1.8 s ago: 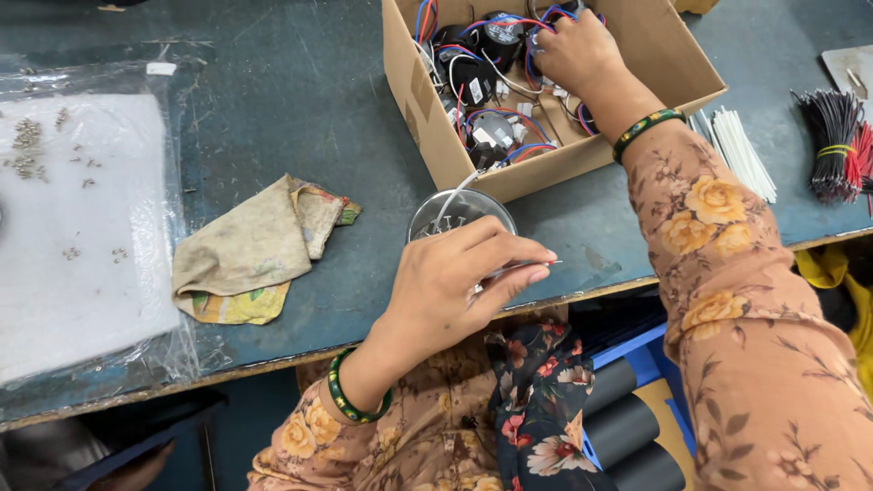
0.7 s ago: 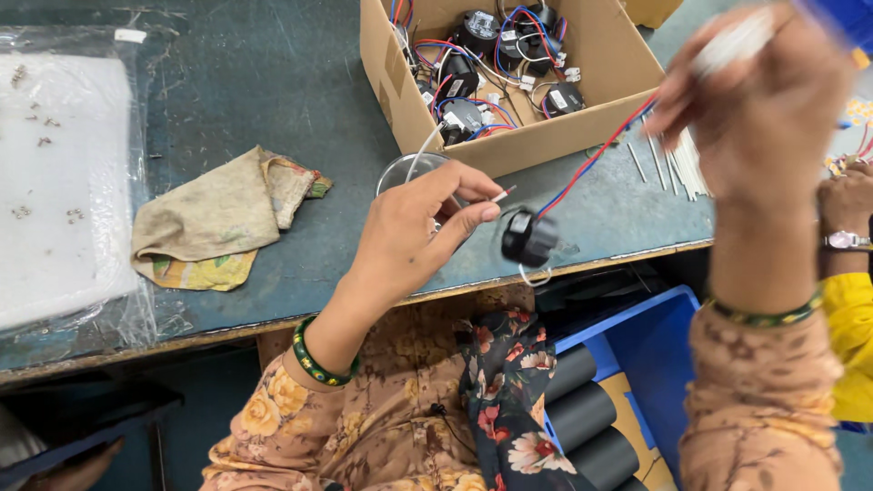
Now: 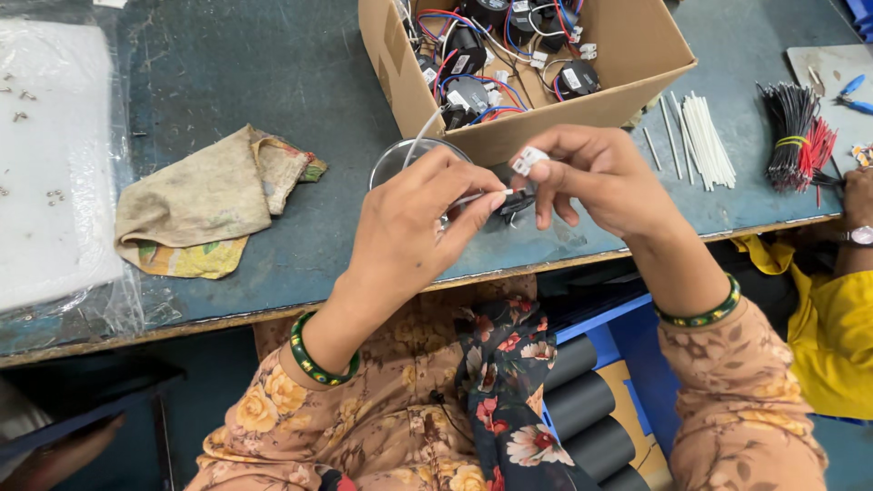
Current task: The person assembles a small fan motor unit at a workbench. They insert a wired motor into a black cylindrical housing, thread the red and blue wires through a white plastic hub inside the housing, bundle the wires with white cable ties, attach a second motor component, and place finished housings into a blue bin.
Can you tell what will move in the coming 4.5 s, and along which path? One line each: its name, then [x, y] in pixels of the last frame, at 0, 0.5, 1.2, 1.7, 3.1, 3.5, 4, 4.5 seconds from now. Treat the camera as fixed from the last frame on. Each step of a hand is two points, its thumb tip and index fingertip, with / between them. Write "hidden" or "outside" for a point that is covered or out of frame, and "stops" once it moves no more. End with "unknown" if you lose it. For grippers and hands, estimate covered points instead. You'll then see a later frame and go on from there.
black cylindrical housing: [413, 170] [416, 175] [419, 174] [421, 172] [439, 222] [445, 221] [441, 212] [443, 210]
left hand: [501, 199]/[495, 190] [494, 199]/[490, 188] [498, 201]/[491, 193] [498, 204]/[490, 197] [463, 153]/[460, 135] [487, 206]/[486, 192] [492, 202]/[485, 192] [485, 200]/[478, 194]
right hand: [538, 169]/[523, 168] [549, 131]/[537, 135] [544, 181]/[525, 175] [530, 200]/[520, 196] [531, 160]/[516, 161] [516, 161]/[505, 151] [521, 189]/[520, 154] [508, 190]/[513, 159]

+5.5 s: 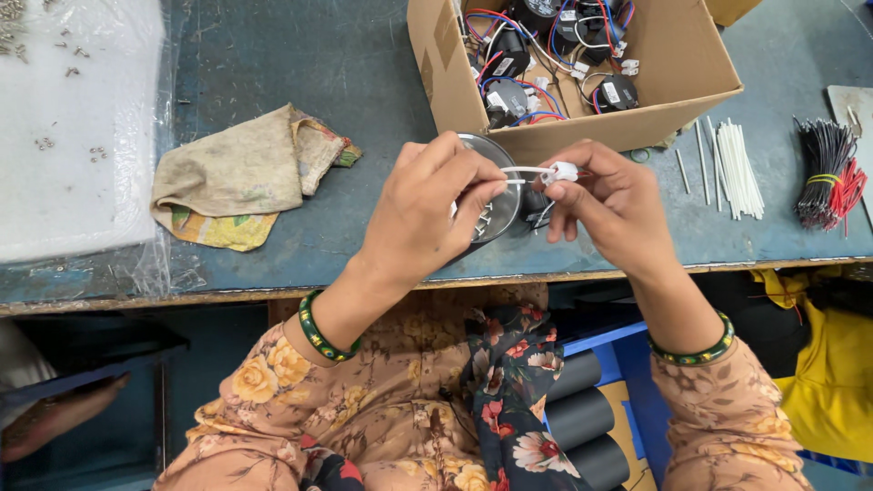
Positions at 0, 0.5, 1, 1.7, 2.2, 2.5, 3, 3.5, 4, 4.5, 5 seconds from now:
black cylindrical housing: [480, 202] [485, 202] [481, 202] [484, 210] [497, 222] [496, 221] [487, 197] [505, 203] [506, 239] stops
round black motor with wires: [536, 202] [532, 207] [528, 214] [534, 209] [534, 209] [534, 209] [534, 209] [543, 198] [688, 341] [625, 375] [621, 314]
left hand: [499, 187]/[493, 181] [498, 188]/[491, 184] [495, 189]/[490, 185] [498, 186]/[492, 154] [511, 179]/[506, 153] [505, 181]/[505, 156] [491, 170]/[487, 150] [498, 170]/[499, 155] [620, 316]/[645, 279] [612, 414]/[649, 323] [610, 346]/[622, 280]
right hand: [552, 186]/[546, 173] [538, 184]/[541, 178] [530, 181]/[529, 176] [706, 383]/[688, 359] outside outside [550, 248]/[550, 248] [593, 231]/[573, 230] outside outside/[864, 347] outside

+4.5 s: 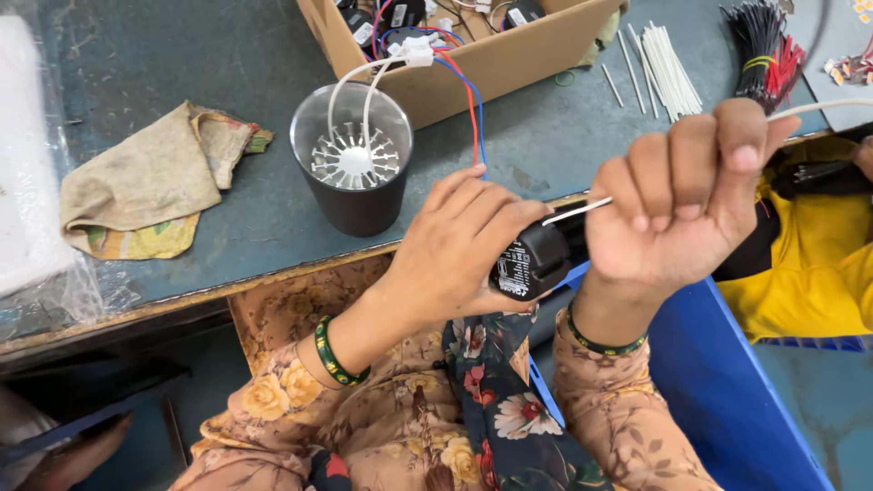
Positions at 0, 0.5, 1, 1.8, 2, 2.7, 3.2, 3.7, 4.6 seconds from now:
round black motor with wires: [529, 261] [539, 213] [555, 217] [701, 135] [670, 117] [622, 102] [554, 131] [492, 158] [453, 108]
left hand: [536, 306]/[543, 205] [540, 250]/[536, 181] [555, 252]/[570, 170] [557, 177]/[530, 159] [543, 183]/[516, 164] [485, 137]/[469, 118] [475, 164]/[483, 153] [478, 108]/[479, 86] [399, 94]/[442, 25]
right hand: [788, 133]/[735, 169] [596, 446]/[568, 426] [552, 262]/[583, 169] [776, 180]/[679, 138] [743, 131]/[627, 131] [680, 110]/[591, 89] [492, 149]/[462, 141] [563, 160]/[493, 117] [458, 168]/[497, 69]

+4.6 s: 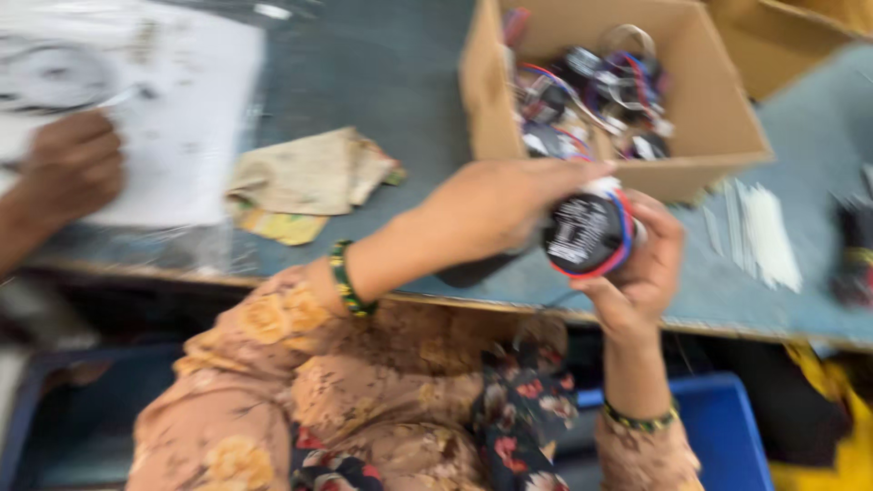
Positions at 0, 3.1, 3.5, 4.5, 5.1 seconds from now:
black cylindrical housing: [477, 259] [477, 259] [477, 259] [497, 241] [493, 201]
round black motor with wires: [587, 233] [563, 199] [565, 197] [511, 216] [500, 214]
left hand: [539, 203]/[602, 167] [579, 233]/[578, 187] [561, 242]/[573, 150] [479, 256]/[491, 185] [469, 226]/[463, 204]

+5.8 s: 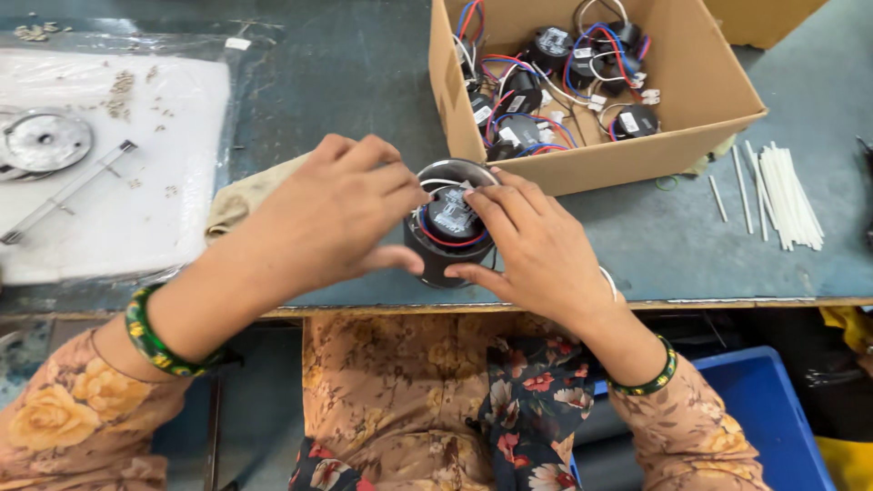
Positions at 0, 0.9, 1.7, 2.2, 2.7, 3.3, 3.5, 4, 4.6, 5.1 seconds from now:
round black motor with wires: [453, 215] [454, 217] [451, 213] [451, 218] [463, 238] [480, 225] [473, 230] [471, 220] [465, 212] [457, 206]
left hand: [418, 272]/[421, 193] [409, 266]/[449, 175] [416, 272]/[437, 194] [442, 209]/[442, 186] [449, 236]/[459, 213] [459, 250]/[465, 192] [470, 256]/[487, 230] [458, 242]/[489, 205] [471, 237]/[471, 219] [445, 247]/[482, 163]
right hand: [450, 276]/[474, 189] [452, 271]/[468, 188] [457, 265]/[468, 233] [455, 266]/[469, 227] [461, 265]/[476, 232] [477, 319]/[482, 312] [502, 287]/[507, 277] [495, 285]/[502, 273] [492, 287]/[497, 276] [491, 283]/[494, 275]

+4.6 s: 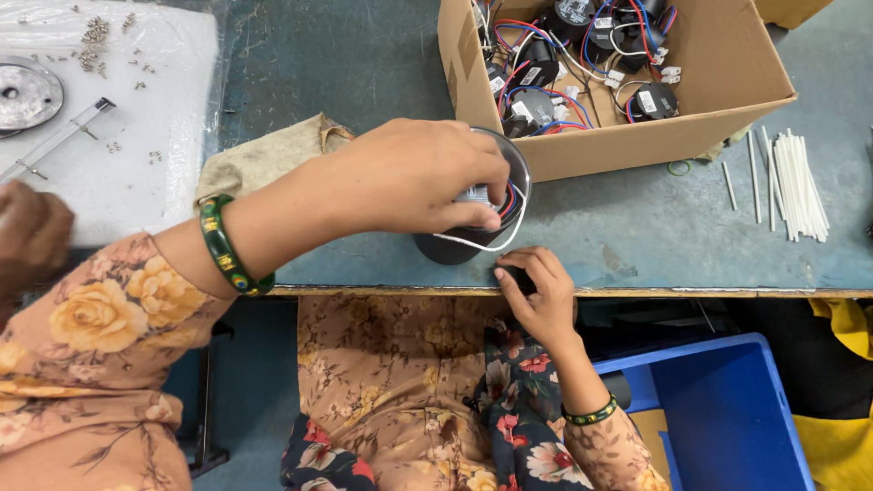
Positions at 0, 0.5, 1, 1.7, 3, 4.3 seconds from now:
left hand: [487, 222]/[487, 203] [463, 234]/[508, 144] unknown
right hand: [500, 271]/[505, 260] [499, 267]/[503, 259] [513, 273]/[517, 268] [667, 428]/[647, 428] outside unknown

